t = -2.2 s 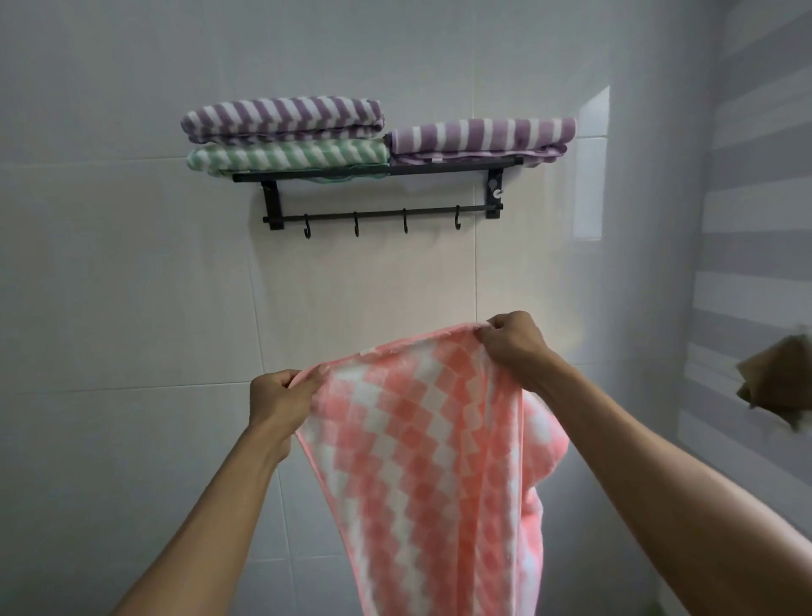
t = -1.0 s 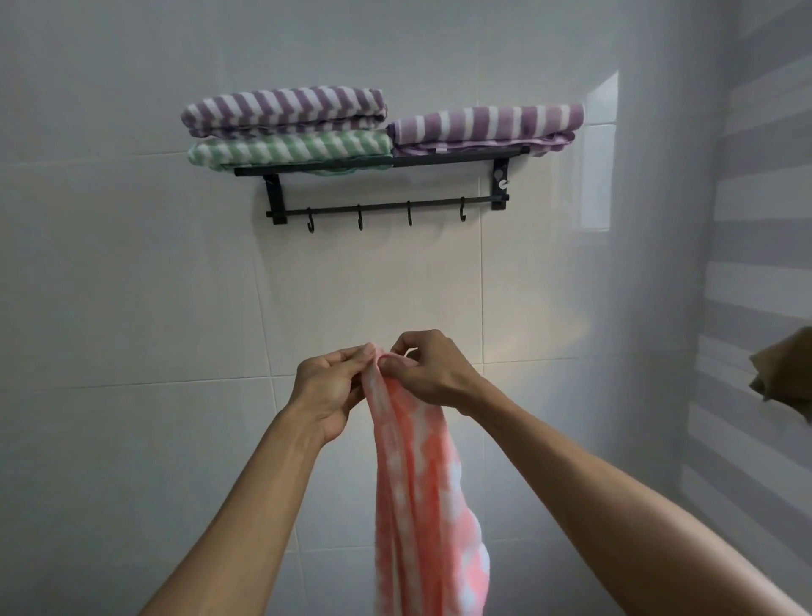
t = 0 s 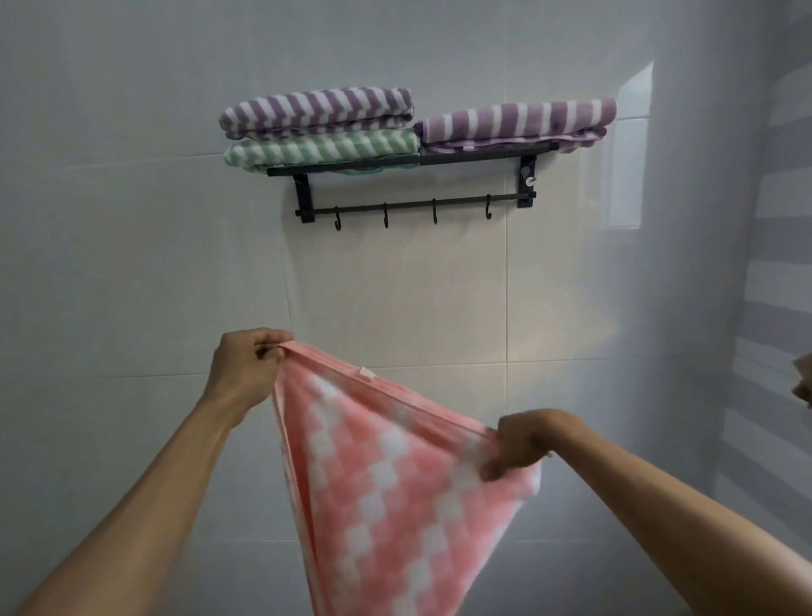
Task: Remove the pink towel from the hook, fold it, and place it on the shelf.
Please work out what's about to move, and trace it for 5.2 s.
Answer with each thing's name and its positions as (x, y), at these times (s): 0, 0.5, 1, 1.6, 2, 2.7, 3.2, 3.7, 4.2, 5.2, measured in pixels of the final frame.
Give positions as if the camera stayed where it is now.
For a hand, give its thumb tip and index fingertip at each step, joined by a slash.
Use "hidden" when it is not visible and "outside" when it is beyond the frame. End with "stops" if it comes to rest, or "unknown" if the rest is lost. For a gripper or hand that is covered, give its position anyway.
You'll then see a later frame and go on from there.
pink and white checkered towel: (391, 483) (413, 481) (394, 468) (405, 450) (411, 447) (404, 478) (420, 530) (460, 523) (422, 525) (440, 567)
left hand: (275, 354)/(289, 339) (266, 359)/(288, 344) (245, 342)/(261, 326) (275, 322)/(282, 337) (275, 314)/(282, 333) (322, 385)/(319, 407) (301, 409)/(294, 432) (325, 420)/(331, 428) (304, 377)/(310, 395) (310, 444)/(312, 454)
right hand: (482, 476)/(509, 458) (529, 316)/(519, 317) (495, 324)/(501, 327) (508, 269)/(512, 276) (521, 280)/(531, 285) (501, 396)/(493, 414) (487, 449)/(482, 456) (526, 351)/(512, 359) (524, 391)/(506, 411) (517, 421)/(506, 431)

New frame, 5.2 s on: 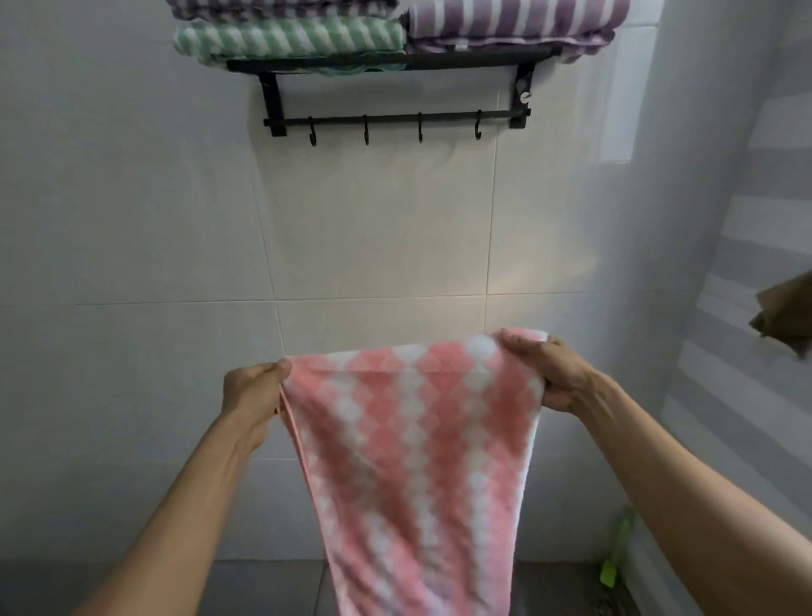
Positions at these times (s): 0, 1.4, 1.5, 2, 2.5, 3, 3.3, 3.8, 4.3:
pink and white checkered towel: (416, 470) (399, 477) (400, 478) (384, 446) (380, 443) (379, 479) (370, 421) (376, 457) (356, 365)
left hand: (290, 365)/(292, 374) (293, 389)/(282, 356) (288, 379)/(280, 360) (311, 395)/(301, 401) (294, 388)/(291, 399) (273, 373)/(251, 366) (265, 347)/(247, 340) (278, 400)/(265, 365) (259, 325)/(254, 316)
right hand: (496, 339)/(485, 352) (502, 363)/(495, 339) (500, 356)/(498, 345) (479, 396)/(482, 399) (476, 420)/(466, 419) (478, 349)/(475, 362) (469, 345)/(479, 336) (471, 369)/(458, 339) (462, 294)/(461, 291)

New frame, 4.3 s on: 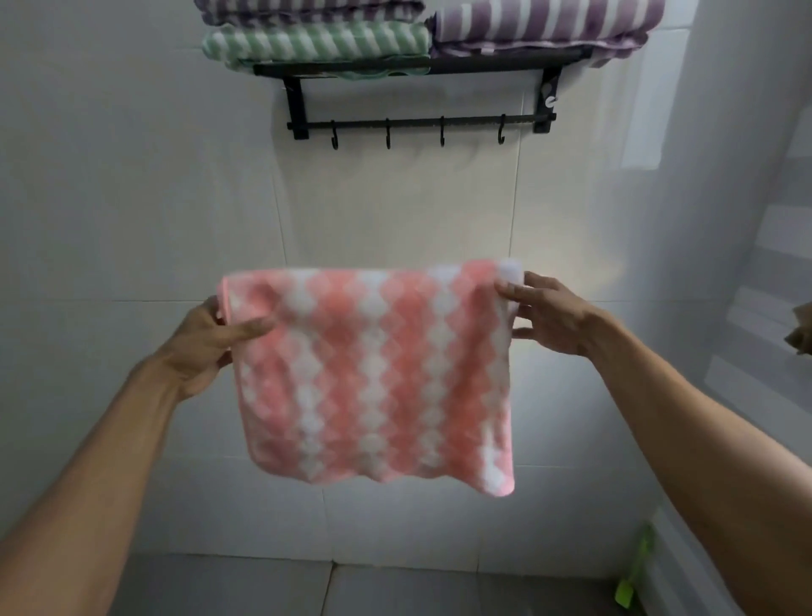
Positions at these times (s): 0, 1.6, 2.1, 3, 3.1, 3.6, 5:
pink and white checkered towel: (374, 372) hidden (371, 362) (367, 420) (360, 416) (352, 426) (586, 148)

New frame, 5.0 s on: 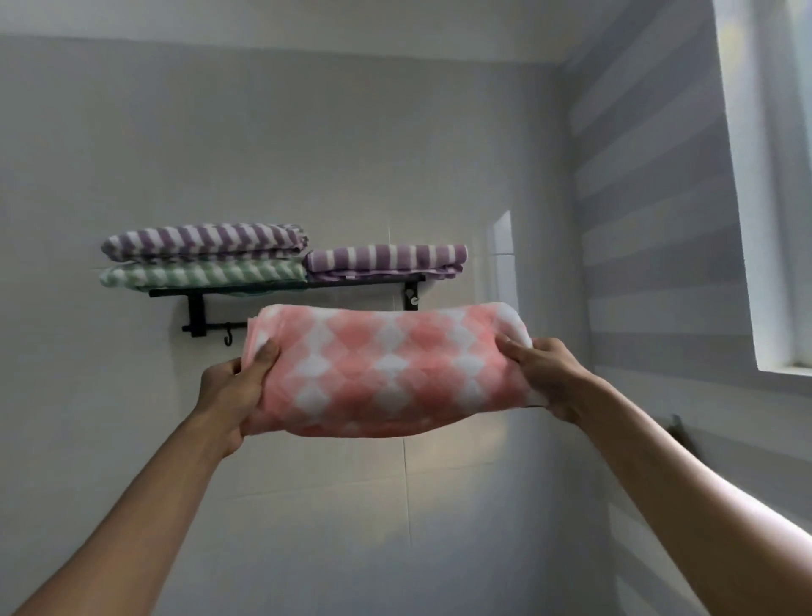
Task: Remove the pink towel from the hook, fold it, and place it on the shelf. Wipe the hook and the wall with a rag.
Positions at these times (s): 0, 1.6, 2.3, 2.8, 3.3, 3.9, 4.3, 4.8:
pink and white checkered towel: (387, 371) hidden (389, 231) stops

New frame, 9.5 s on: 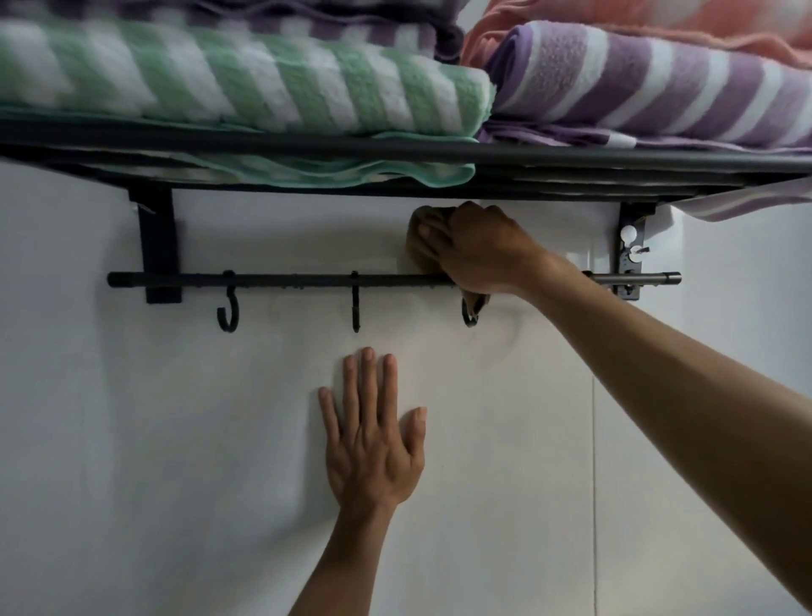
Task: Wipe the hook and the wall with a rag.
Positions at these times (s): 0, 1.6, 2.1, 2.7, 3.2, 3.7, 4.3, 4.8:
brown rag: (434, 244) hidden (445, 257) (579, 257) (711, 260) (646, 311) (629, 304) (612, 311)

